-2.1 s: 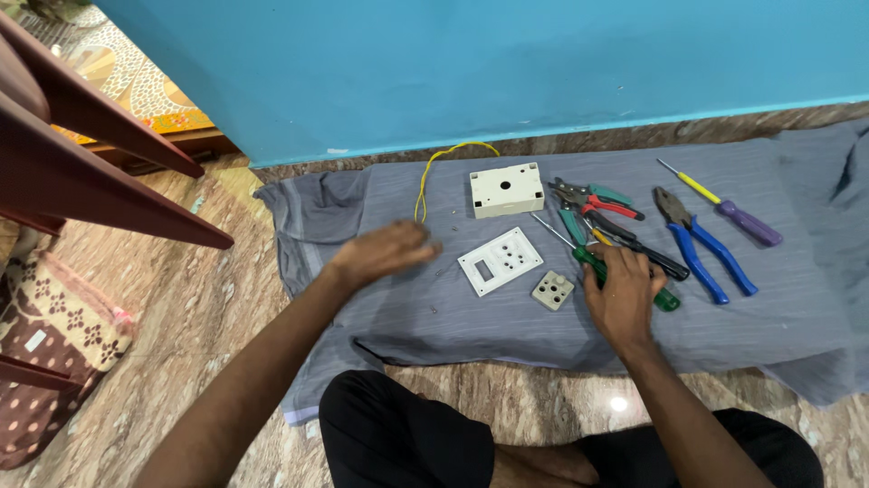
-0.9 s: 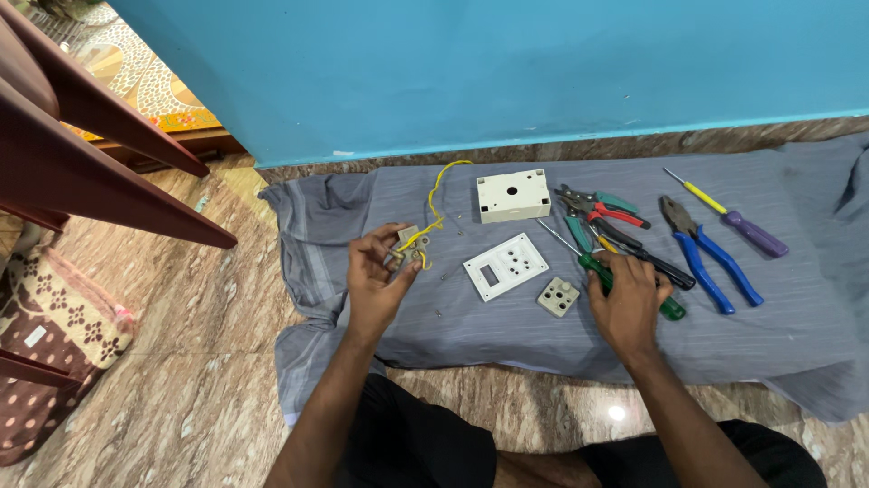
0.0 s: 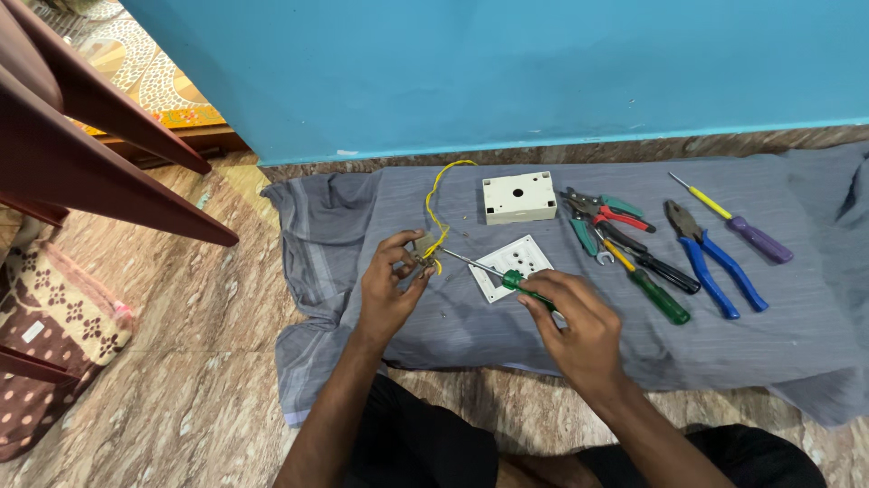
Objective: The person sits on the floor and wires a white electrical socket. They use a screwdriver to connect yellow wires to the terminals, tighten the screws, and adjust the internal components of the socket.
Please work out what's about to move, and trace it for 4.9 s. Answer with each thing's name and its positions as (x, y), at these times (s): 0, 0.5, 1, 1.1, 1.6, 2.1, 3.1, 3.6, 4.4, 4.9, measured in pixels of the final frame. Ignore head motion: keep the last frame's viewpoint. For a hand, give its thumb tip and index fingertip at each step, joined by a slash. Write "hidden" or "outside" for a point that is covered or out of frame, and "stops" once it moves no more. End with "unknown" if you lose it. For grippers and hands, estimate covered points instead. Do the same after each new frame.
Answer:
switch module with yellow wires: (424, 251) (424, 253) (430, 267) (429, 268) (433, 232) (450, 272) (453, 221) (447, 250) (501, 264) (519, 283)
green-handled screwdriver with bare steel shaft: (511, 279) (497, 275) (498, 282) (497, 286) (544, 277) (607, 264) (598, 270) stops
left hand: (433, 268)/(413, 259) (428, 268)/(409, 257) (423, 277)/(422, 262) (425, 278)/(422, 264) (425, 260)/(447, 251) (446, 288)/(467, 293) (441, 244)/(450, 229) (456, 261)/(426, 241) (490, 280)/(494, 259) (515, 303)/(517, 267)
right hand: (521, 299)/(525, 283) (504, 297)/(509, 265) (520, 295)/(522, 283) (506, 293)/(503, 286) (554, 297)/(554, 268) (614, 281)/(625, 264) (603, 288)/(620, 268) (600, 291)/(617, 271) (596, 289)/(613, 269) (526, 305)/(543, 273)

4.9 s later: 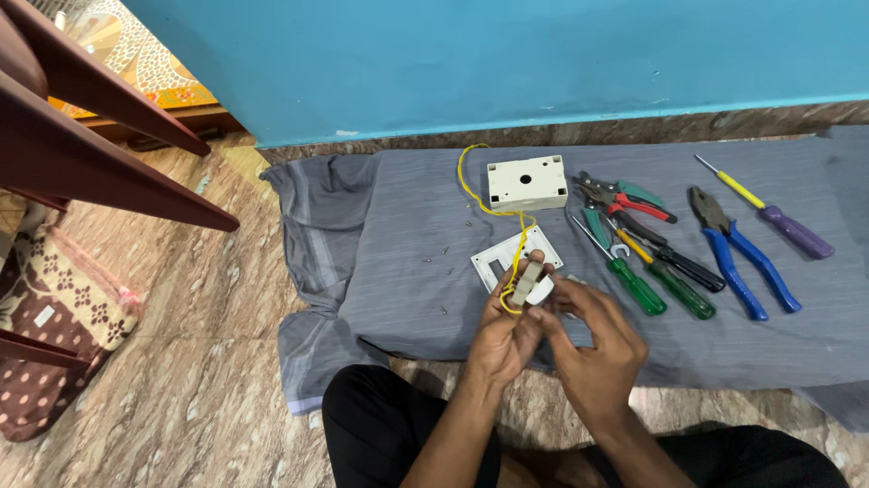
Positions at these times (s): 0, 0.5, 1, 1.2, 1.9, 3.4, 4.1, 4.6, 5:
switch module with yellow wires: (528, 283) (525, 296) (511, 296) (505, 293) (510, 285) (511, 267) (519, 260) (526, 262) (532, 272)
left hand: (524, 302)/(527, 262) (516, 319)/(517, 279) (502, 320)/(501, 277) (499, 314)/(497, 273) (503, 306)/(508, 264) (494, 280)/(513, 260) (493, 263)/(508, 263) (510, 268)/(520, 258) (528, 292)/(524, 251)
right hand: (537, 309)/(556, 275) (539, 312)/(546, 284) (529, 312)/(537, 293) (524, 306)/(529, 292) (527, 292)/(533, 271) (534, 274)/(532, 267) (547, 261)/(538, 266) (554, 263)/(541, 266) (547, 271)/(534, 252)

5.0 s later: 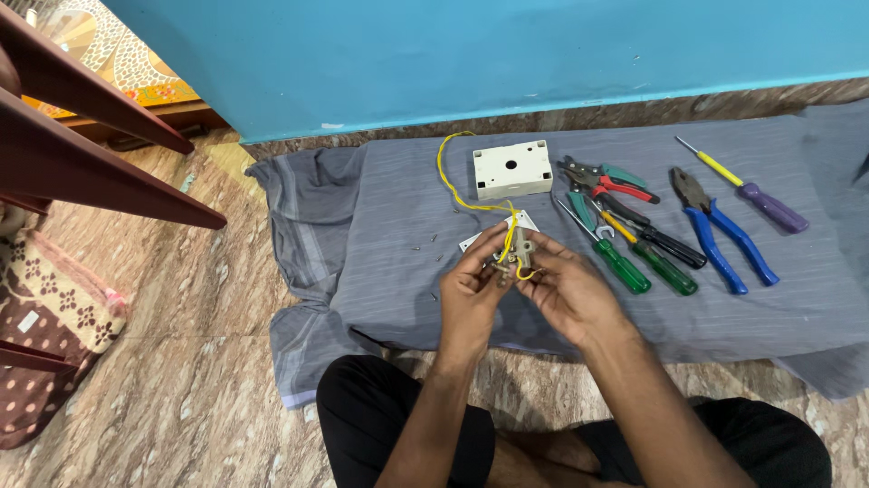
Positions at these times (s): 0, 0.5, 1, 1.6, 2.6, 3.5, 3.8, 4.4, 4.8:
switch module with yellow wires: (517, 253) (516, 257) (509, 260) (498, 268) (494, 263) (503, 266) (502, 266) (472, 268) (479, 251)
left hand: (514, 273)/(508, 232) (510, 276)/(503, 257) (499, 281)/(499, 264) (484, 285)/(482, 272) (468, 275)/(461, 261) (505, 297)/(478, 277) (507, 301)/(476, 265) (479, 283)/(467, 256) (495, 264)/(475, 229)
right hand: (532, 253)/(519, 235) (534, 260)/(523, 233) (521, 266)/(515, 239) (516, 262)/(506, 248) (512, 265)/(511, 248) (519, 266)/(520, 249) (517, 268)/(514, 246) (517, 275)/(502, 256) (503, 294)/(521, 224)

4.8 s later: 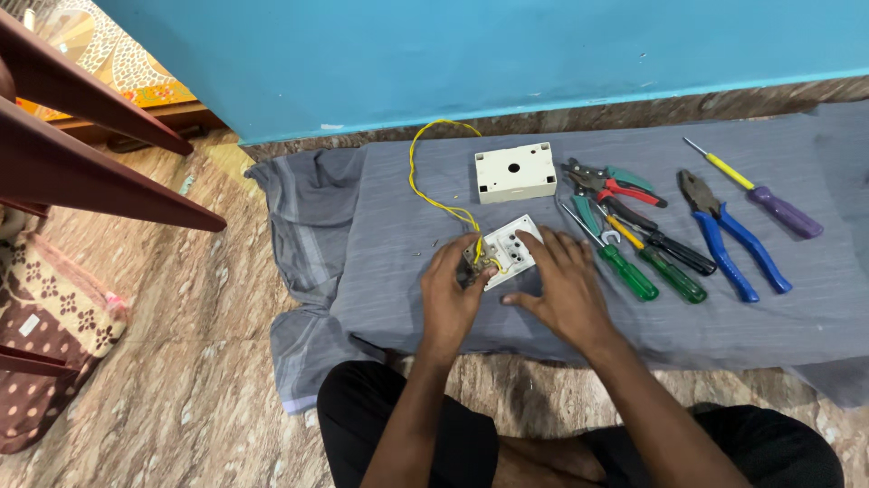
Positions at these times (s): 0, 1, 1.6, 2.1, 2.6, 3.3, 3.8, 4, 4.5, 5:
switch module with yellow wires: (481, 259) (478, 255) (485, 257) (495, 261) (496, 263) (492, 271) (490, 276) (492, 273) (496, 266) (503, 265)
white socket faceplate: (505, 251) (501, 246) (507, 244) (512, 243) (509, 243) (526, 235) (526, 229) (524, 231) (509, 251) (513, 237)
left hand: (497, 272)/(476, 236) (494, 270)/(475, 235) (503, 278)/(478, 226) (500, 276)/(487, 242) (501, 275)/(485, 243) (497, 284)/(488, 258) (494, 282)/(484, 256) (492, 278)/(492, 262) (493, 283)/(489, 246) (503, 282)/(495, 247)
right hand: (505, 302)/(523, 230) (506, 278)/(529, 232) (518, 271)/(537, 232) (522, 275)/(539, 234) (523, 274)/(537, 234) (441, 246)/(428, 238) (439, 237)/(436, 237) (437, 238)/(435, 237) (482, 215)/(482, 204) (515, 254)/(509, 244)

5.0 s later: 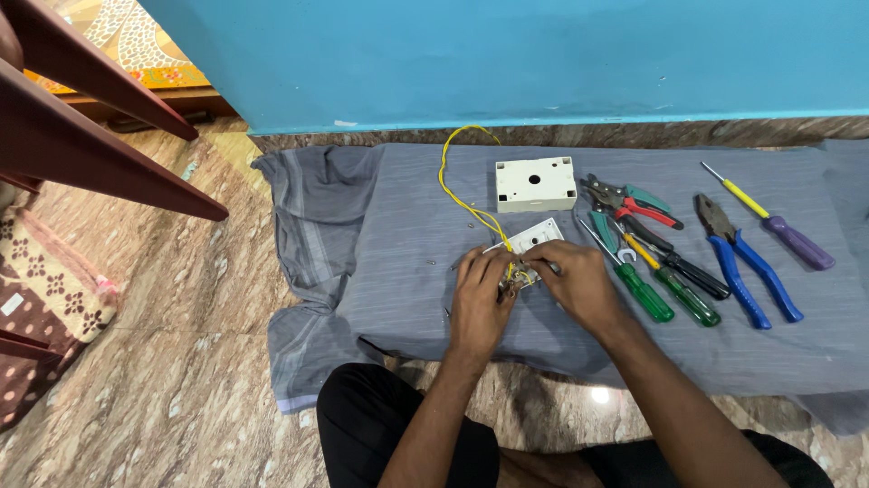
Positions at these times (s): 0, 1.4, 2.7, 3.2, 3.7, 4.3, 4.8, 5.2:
switch module with yellow wires: (517, 274) (509, 256) (506, 279) stops
green-handled screwdriver with bare steel shaft: (623, 271) (623, 271) (623, 271) (623, 271) (623, 271) (621, 273) (629, 281) (581, 276)
white socket faceplate: (531, 247) (530, 251) (527, 277) (547, 228) (557, 238) (530, 257) (534, 266) (534, 263)
left hand: (516, 292)/(511, 255) (509, 280)/(509, 257) (513, 291)/(474, 230) (517, 290)/(473, 230) (517, 290)/(474, 228) (515, 289)/(504, 251) stops
right hand: (530, 264)/(525, 254) (432, 253)/(433, 245) (505, 265)/(505, 259) (506, 266)/(501, 259) (503, 261)/(495, 248) (613, 283)/(628, 262) (620, 287)/(631, 265) (585, 289)/(592, 272)

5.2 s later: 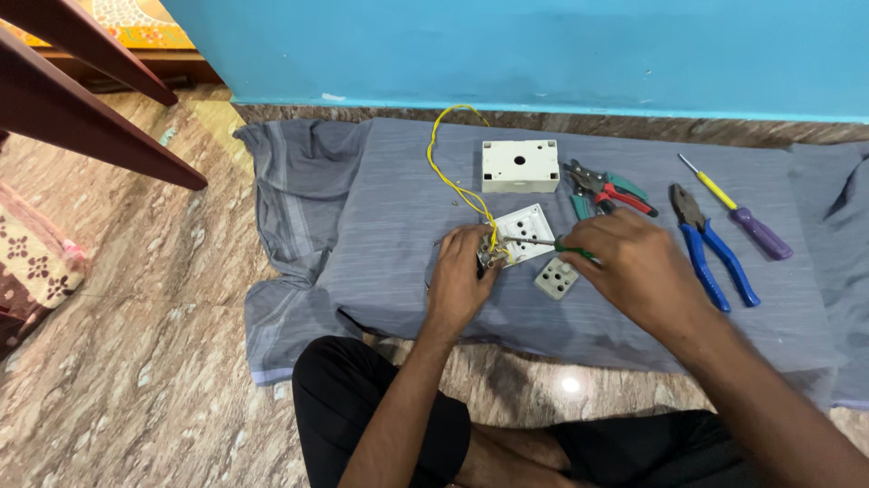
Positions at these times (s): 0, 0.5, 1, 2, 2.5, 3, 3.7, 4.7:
green-handled screwdriver with bare steel shaft: (562, 245) (534, 221) (532, 222) (527, 225) (532, 213) (533, 212) (532, 217) (535, 198)
right hand: (565, 260)/(572, 244) (546, 226)/(545, 224) (529, 212)/(496, 205) (521, 216)/(553, 192) (530, 208)/(539, 189) (528, 204)/(550, 178) (541, 219)/(502, 193) (521, 211)/(529, 166)

